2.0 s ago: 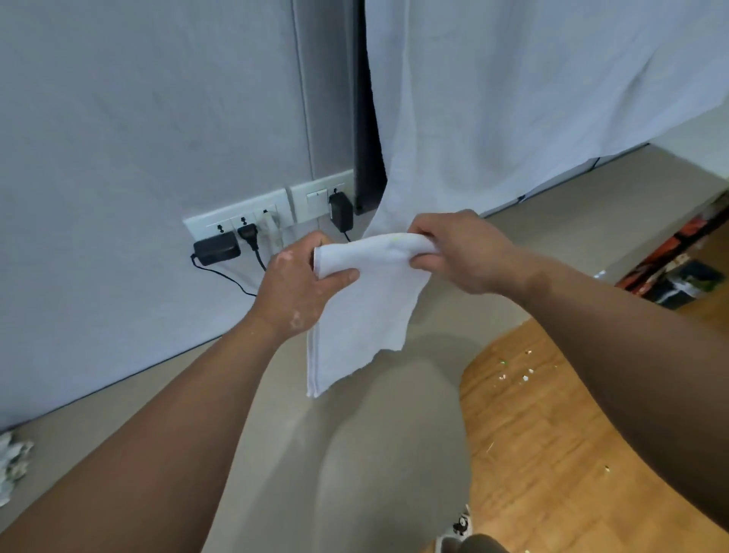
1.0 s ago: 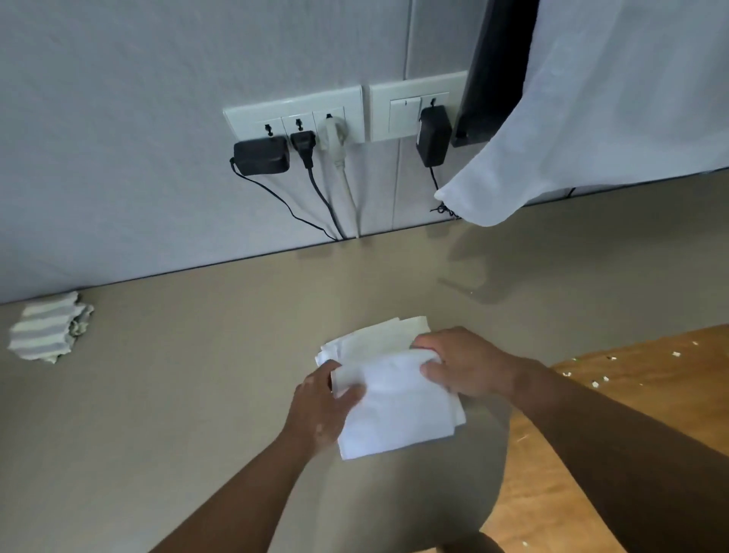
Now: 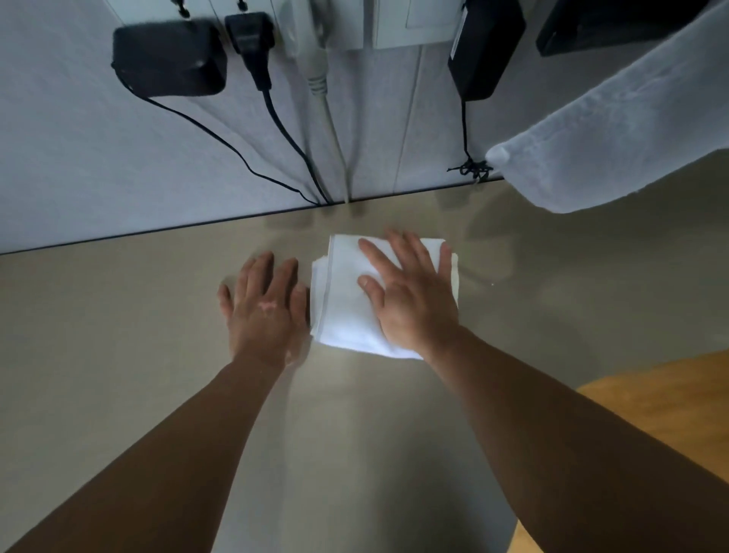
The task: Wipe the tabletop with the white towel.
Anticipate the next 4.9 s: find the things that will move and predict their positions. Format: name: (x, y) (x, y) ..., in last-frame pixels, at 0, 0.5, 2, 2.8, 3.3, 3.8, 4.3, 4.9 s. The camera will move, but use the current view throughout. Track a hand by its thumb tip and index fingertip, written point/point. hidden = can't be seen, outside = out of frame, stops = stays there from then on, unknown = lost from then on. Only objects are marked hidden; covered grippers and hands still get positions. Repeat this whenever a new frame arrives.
small white towel: (384, 296) (379, 378) (456, 277) (463, 344) (511, 286) (477, 414) (625, 322) (711, 296)
left hand: (293, 286)/(290, 271) (291, 289)/(292, 268) (369, 272)/(351, 232) (369, 272)/(351, 233) (370, 275)/(351, 233) (423, 307)/(415, 267) (475, 264)/(469, 226) (484, 249)/(467, 209)
right hand: (366, 276)/(365, 243) (350, 427)/(335, 359) (415, 277)/(436, 239) (418, 351)/(443, 311) (474, 276)/(500, 247) (439, 415)/(461, 376) (594, 300)/(627, 284) (690, 257)/outside

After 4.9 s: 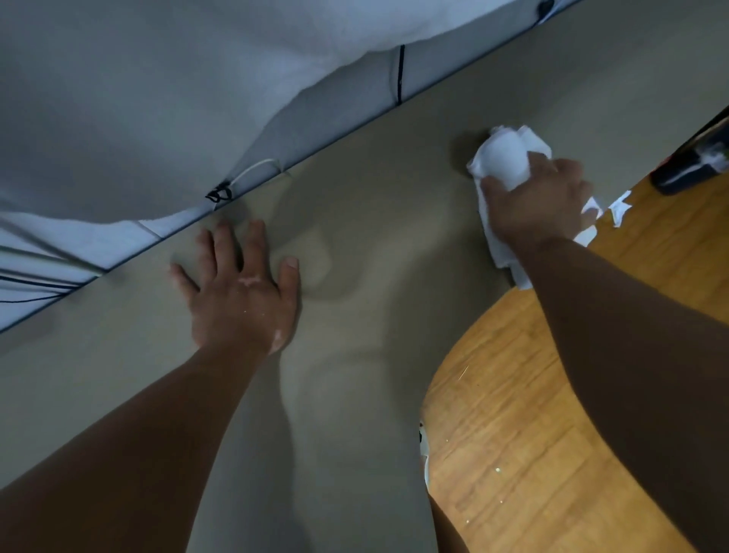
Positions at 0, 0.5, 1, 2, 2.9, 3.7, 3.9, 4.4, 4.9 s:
small white towel: (525, 203) (402, 252) (391, 219) (505, 106) (475, 151) (501, 193) (571, 143) (475, 215) (597, 174)
left hand: (285, 258)/(252, 221) (283, 258)/(252, 223) (285, 258)/(249, 223) (386, 190)/(349, 159) (386, 189)/(350, 161) stops
right hand: (489, 175)/(525, 160) (360, 254)/(379, 212) (349, 235)/(369, 196) (473, 81)/(498, 63) (441, 151)/(454, 119) (467, 197)/(480, 160) (540, 120)/(567, 101) (434, 231)/(448, 187) (560, 150)/(587, 140)

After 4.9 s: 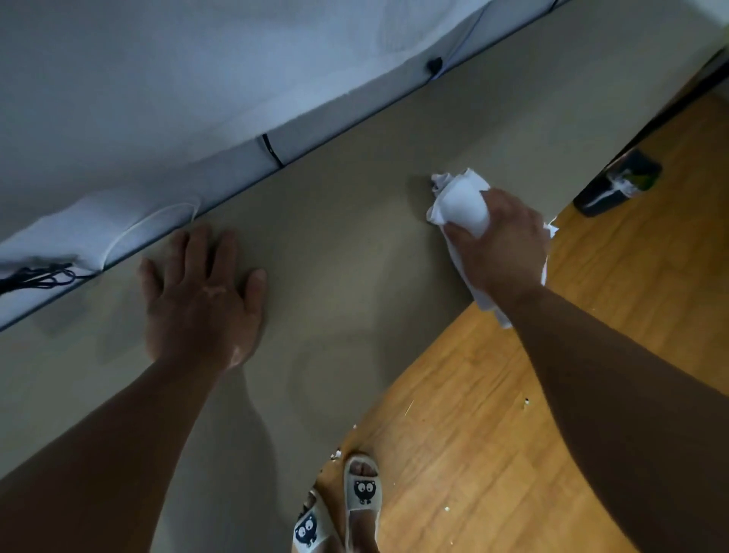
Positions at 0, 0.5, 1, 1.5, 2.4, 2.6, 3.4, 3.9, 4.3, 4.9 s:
small white towel: (486, 239) (331, 367) (433, 274) (517, 195) (410, 155) (456, 126) (499, 163) (478, 203) (525, 174) (502, 204)
left hand: (255, 271)/(223, 238) (249, 271)/(224, 238) (260, 272)/(230, 238) (346, 196)/(309, 174) (339, 189)/(305, 166) (340, 189)/(304, 167) (343, 191)/(307, 168) (345, 190)/(305, 167) (342, 191)/(306, 164) (347, 196)/(306, 169)
right hand: (447, 217)/(477, 202) (275, 385)/(307, 331) (401, 270)/(417, 234) (493, 188)/(507, 158) (382, 166)/(384, 132) (423, 109)/(434, 85) (477, 161)/(480, 129) (448, 219)/(450, 179) (498, 175)/(505, 140) (472, 204)/(476, 178)

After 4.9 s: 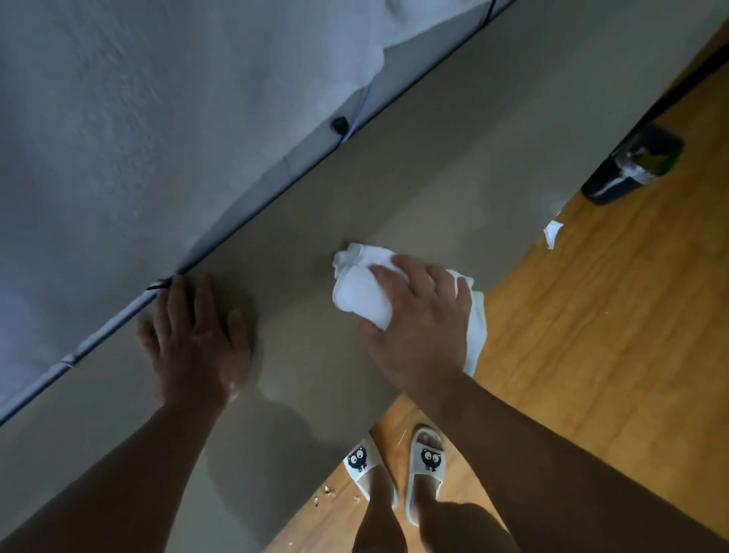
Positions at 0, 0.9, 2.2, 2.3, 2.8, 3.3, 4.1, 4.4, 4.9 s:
small white towel: (406, 306) (515, 162) (412, 203) (383, 207) (452, 121) (453, 115) (545, 110) (548, 107) (509, 85)
left hand: (235, 314)/(196, 283) (331, 224)/(288, 202) (332, 222)/(288, 203) (332, 225)/(289, 203) (332, 222)/(286, 204) (332, 222)/(285, 205) (415, 172)/(377, 149) (438, 141)/(398, 119) (437, 142)/(395, 122)
right hand: (367, 314)/(380, 273) (483, 151)/(502, 122) (391, 227)/(380, 194) (365, 229)/(347, 196) (427, 120)/(426, 95) (423, 110)/(431, 90) (515, 94)/(527, 74) (516, 97)/(521, 77) (483, 83)/(476, 58)

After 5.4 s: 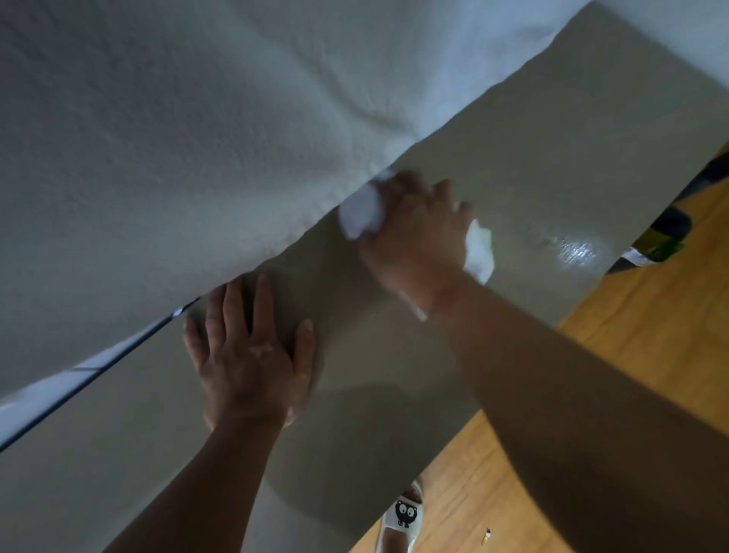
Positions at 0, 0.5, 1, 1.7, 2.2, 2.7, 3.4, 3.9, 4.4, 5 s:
small white towel: (410, 237) (467, 191) (411, 327) (427, 335) (526, 275) (385, 472) (558, 273) (618, 191) (548, 229) (521, 149)
left hand: (299, 321)/(254, 282) (299, 321)/(254, 282) (300, 321)/(253, 281) (300, 322)/(255, 281) (302, 322)/(256, 280) (283, 314)/(263, 281) (384, 254)/(347, 218) (385, 245)/(347, 207) stops
right hand: (371, 230)/(382, 190) (432, 167)/(451, 145) (375, 336)/(381, 285) (374, 347)/(395, 290) (491, 250)/(523, 220) (340, 493)/(347, 426) (523, 252)/(547, 216) (595, 157)/(620, 148) (502, 224)/(521, 189) (486, 120)/(509, 106)

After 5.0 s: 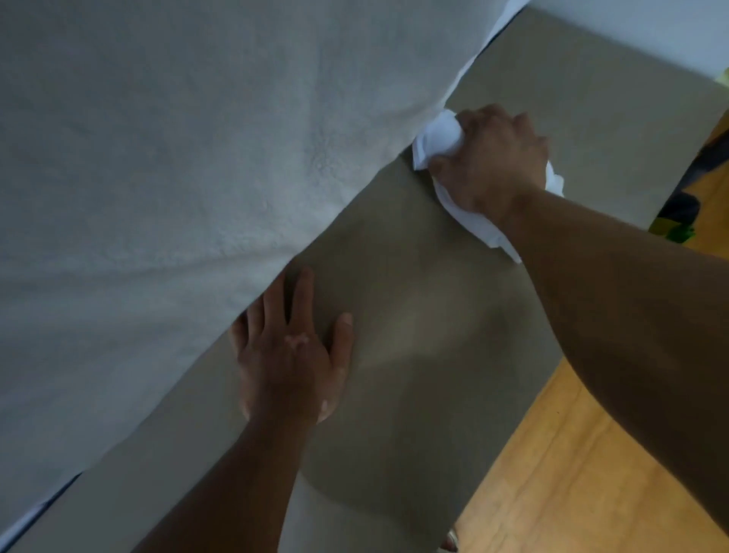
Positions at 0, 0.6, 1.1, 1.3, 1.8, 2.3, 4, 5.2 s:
small white towel: (478, 180) (396, 303) (411, 267) (404, 324) (371, 284) (475, 151) (580, 72) (612, 100)
left hand: (338, 313)/(295, 276) (344, 315)/(298, 273) (338, 321)/(294, 278) (326, 314)/(286, 282) (316, 309)/(276, 278) (325, 306)/(274, 280) (420, 227)/(368, 203) (421, 226)/(367, 194)
right hand: (432, 158)/(458, 136) (351, 321)/(354, 278) (364, 259)/(379, 228) (357, 335)/(372, 288) (330, 297)/(320, 251) (444, 138)/(454, 122) (535, 29)/(558, 16) (567, 77)/(588, 58)

